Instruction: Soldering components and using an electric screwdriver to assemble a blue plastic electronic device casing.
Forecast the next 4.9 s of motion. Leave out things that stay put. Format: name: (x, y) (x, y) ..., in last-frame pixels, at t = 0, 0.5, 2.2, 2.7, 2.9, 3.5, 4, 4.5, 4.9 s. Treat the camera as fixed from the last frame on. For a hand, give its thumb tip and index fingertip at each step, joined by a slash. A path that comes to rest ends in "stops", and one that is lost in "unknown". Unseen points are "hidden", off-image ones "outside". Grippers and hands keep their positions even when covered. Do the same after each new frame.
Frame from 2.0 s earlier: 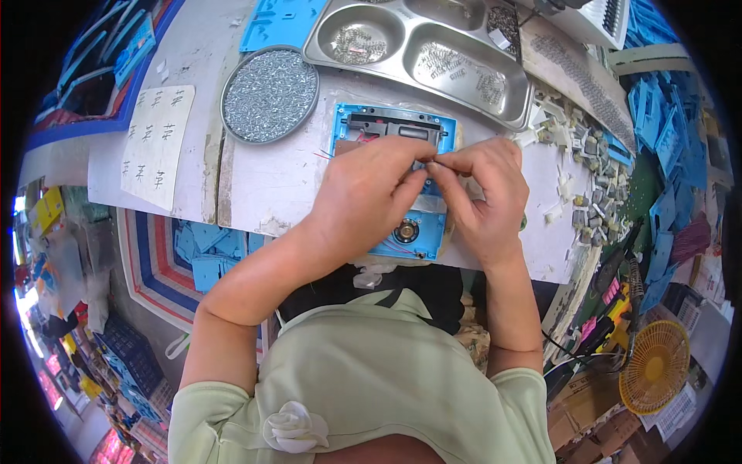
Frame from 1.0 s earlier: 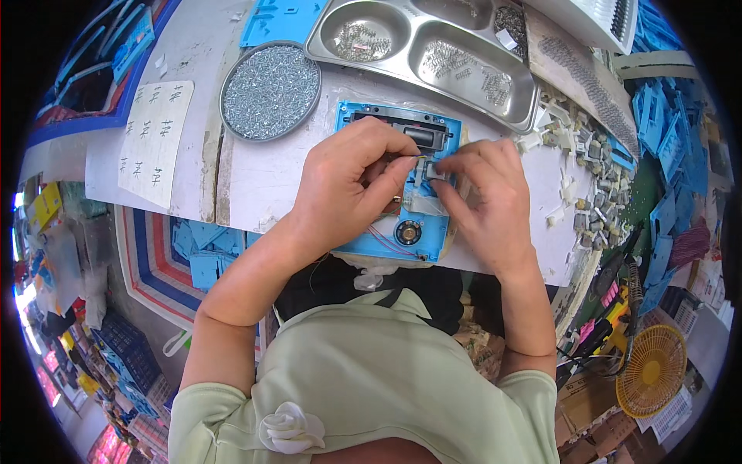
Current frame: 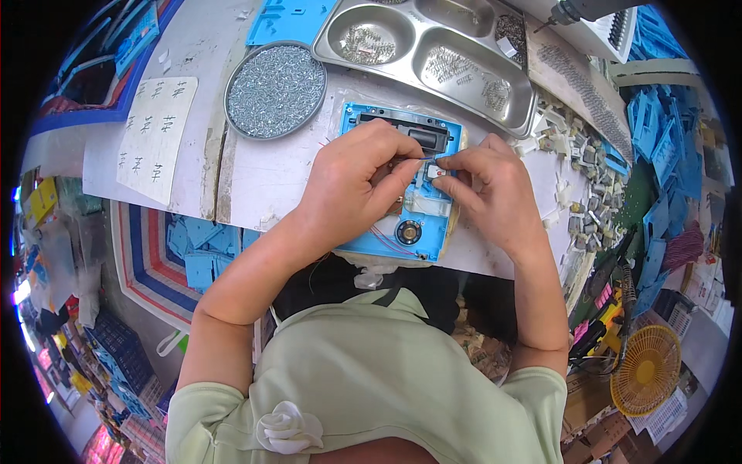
black soldering iron: (628, 298) (628, 298) (622, 339) (520, 153) (503, 140) (534, 235) (501, 252) stops
small metal motor: (436, 172) (436, 179) (451, 179) stops
left hand: (404, 164)/(408, 159) (406, 165)/(408, 160) (427, 178)/(436, 167) (421, 176)/(418, 169) (415, 175)/(412, 173) (423, 180)/(430, 169) (421, 181)/(430, 171) (425, 180)/(433, 171) (426, 176)/(432, 171)
right hand: (444, 185)/(448, 169) (442, 194)/(448, 176) (625, 359)/(630, 347) (445, 187)/(477, 146) (440, 183)/(467, 146) (516, 246)/(541, 225) (486, 267)/(500, 251) (482, 262)/(495, 247) (488, 267)/(503, 249)

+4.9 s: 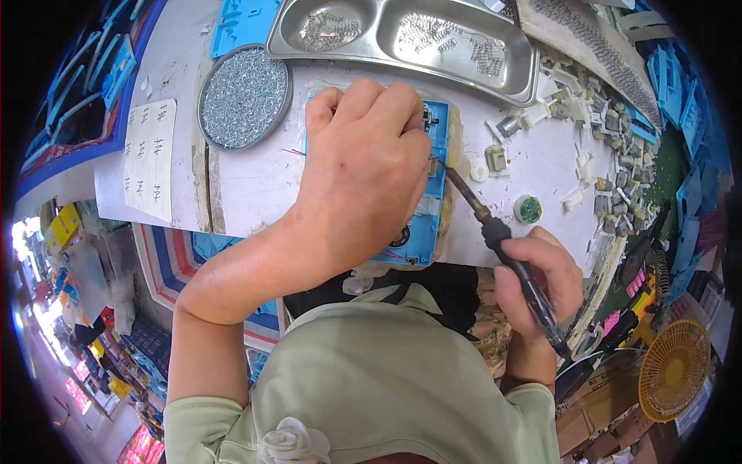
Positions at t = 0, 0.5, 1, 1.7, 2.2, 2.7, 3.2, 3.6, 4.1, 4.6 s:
black soldering iron: (503, 248) (522, 254) (519, 254) (499, 259) (494, 257) (506, 257) (515, 259) (522, 258) (509, 204) (432, 98)
thin red wire: (293, 151) (293, 151) (293, 151) (293, 151) (293, 151) (293, 151) (293, 151) (318, 147) (350, 144) (385, 141)
left hand: (410, 163)/(414, 157) (413, 162)/(415, 157) (404, 176)/(411, 164) (409, 182)/(417, 171) (409, 180)/(414, 172) (412, 177)/(415, 169) (408, 178)/(415, 169) (360, 177)/(363, 144) (373, 157)/(378, 147) (377, 156)/(379, 151)
right hand: (492, 265)/(508, 244) (506, 274)/(527, 248) (505, 272)/(524, 248) (484, 276)/(501, 255) (481, 274)/(496, 255) (494, 272)/(507, 257) (502, 273)/(518, 257) (508, 273)/(526, 256) (480, 234)/(511, 199) (398, 142)/(414, 82)

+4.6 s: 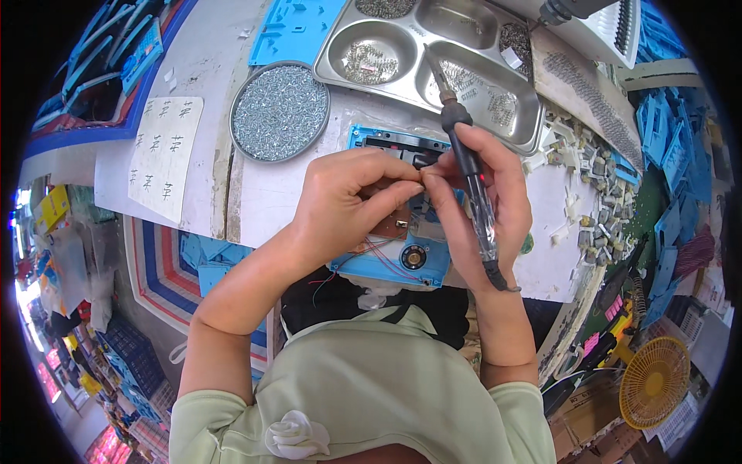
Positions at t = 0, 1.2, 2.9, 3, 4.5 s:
black soldering iron: (464, 145) (478, 252) (477, 243) (477, 243) (521, 268)
thin red wire: (420, 176) (407, 175) (401, 175) (401, 175) hidden
left hand: (406, 188)/(408, 183) (394, 185)/(388, 181) (399, 178)/(391, 176) (398, 177)/(390, 176) (411, 227)/(416, 203)
right hand: (428, 178)/(453, 131) (466, 263)/(479, 241) (465, 251)/(472, 229) (465, 250)/(472, 228) (507, 279)/(531, 256)

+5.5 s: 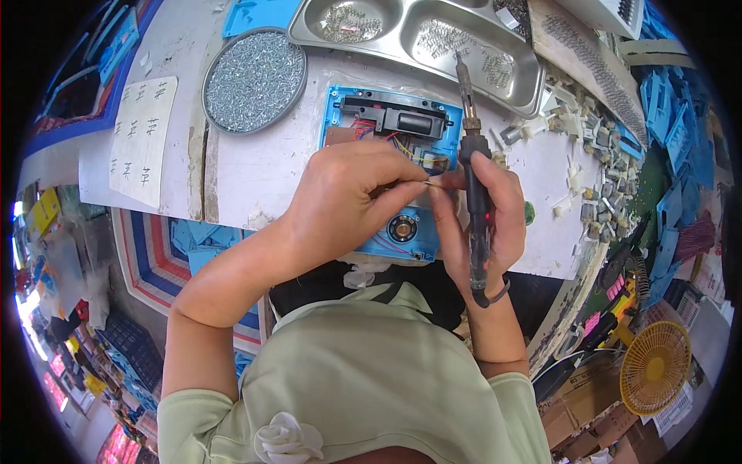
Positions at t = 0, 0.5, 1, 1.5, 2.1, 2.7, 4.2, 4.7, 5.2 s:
black soldering iron: (477, 171) (518, 266) (489, 261) (484, 259) (482, 257) (506, 260) (486, 272) (588, 311) (655, 363)
thin white wire: (427, 182) (413, 199) (401, 215) (400, 215) (401, 214) (403, 211) (411, 223) (405, 218) (400, 213)
left hand: (410, 185)/(417, 174) (390, 209)/(395, 202) (384, 210)/(386, 204) (385, 210)/(383, 205) (383, 212)/(389, 203) (388, 214)/(397, 204) (390, 221)/(404, 211) (375, 218)/(387, 208) (358, 205)/(382, 197)
right hand: (436, 188)/(473, 150) (518, 285)/(523, 258) (488, 275)/(487, 255) (486, 274)/(485, 253) (481, 275)/(481, 251) (510, 283)/(513, 252) (483, 287)/(489, 263) (571, 322)/(578, 301) (643, 328)/(643, 323)

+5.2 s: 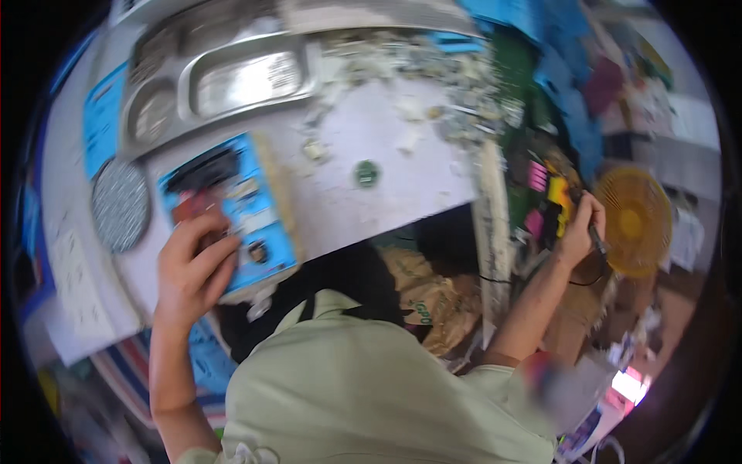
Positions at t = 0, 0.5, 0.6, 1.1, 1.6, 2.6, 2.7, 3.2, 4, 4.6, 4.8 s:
black soldering iron: (589, 226) (562, 181) stops
blue plastic casing cover: hidden hidden hidden hidden hidden hidden hidden hidden (558, 10) (103, 171) (47, 243)
left hand: (227, 254)/(234, 238) (219, 260)/(218, 242) (216, 250)/(218, 231) (240, 223)/(237, 200) (246, 223)/(245, 195) (248, 221)/(249, 195) (249, 222)/(248, 196) (238, 196)/(231, 189) (231, 208)/(225, 196) (163, 187)/(131, 144) (91, 239)/(76, 218)
right hand: (586, 197)/(584, 193) (593, 196)/(585, 185) (590, 204)/(578, 193) (272, 183)/(283, 176) (266, 182)/(284, 177) (275, 175)/(288, 180) (272, 175)/(289, 180) (264, 185)/(283, 182) outside (158, 154)/(166, 52) (254, 174)/(253, 141)

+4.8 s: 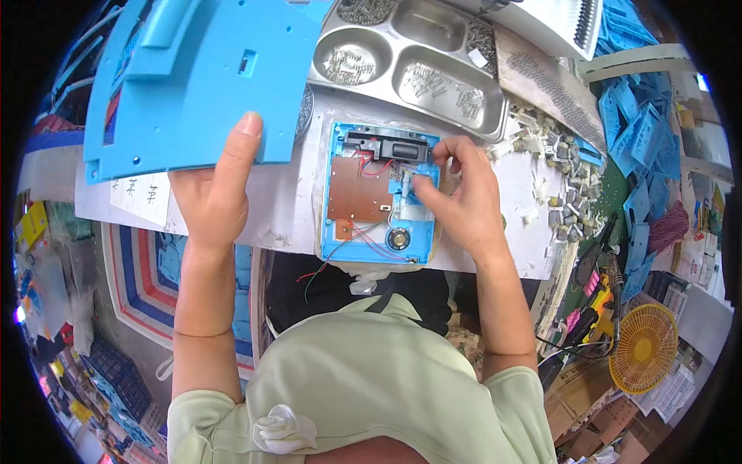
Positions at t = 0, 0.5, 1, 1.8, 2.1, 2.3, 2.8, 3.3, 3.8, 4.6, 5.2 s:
blue plastic casing cover: (203, 81) (291, 111) (372, 127) (384, 190) stops
left hand: (257, 121)/(245, 89) (318, 159)/(309, 118) (363, 162)/(354, 114) (349, 213)/(328, 154) (340, 225)/(324, 181) (331, 222)/(326, 183) (264, 122)/(258, 121) (314, 142)/(308, 139) (338, 157)/(330, 152) (332, 159)/(331, 148) (404, 245)/(409, 233)
right hand: (424, 173)/(439, 148) (424, 174)/(444, 142) (453, 185)/(473, 131) (423, 250)/(432, 197) (420, 250)/(422, 202) (425, 245)/(423, 199) (318, 114)/(320, 107) (349, 83)/(354, 77) (435, 136)/(438, 130) (432, 199)/(426, 184) (432, 206)/(423, 187)

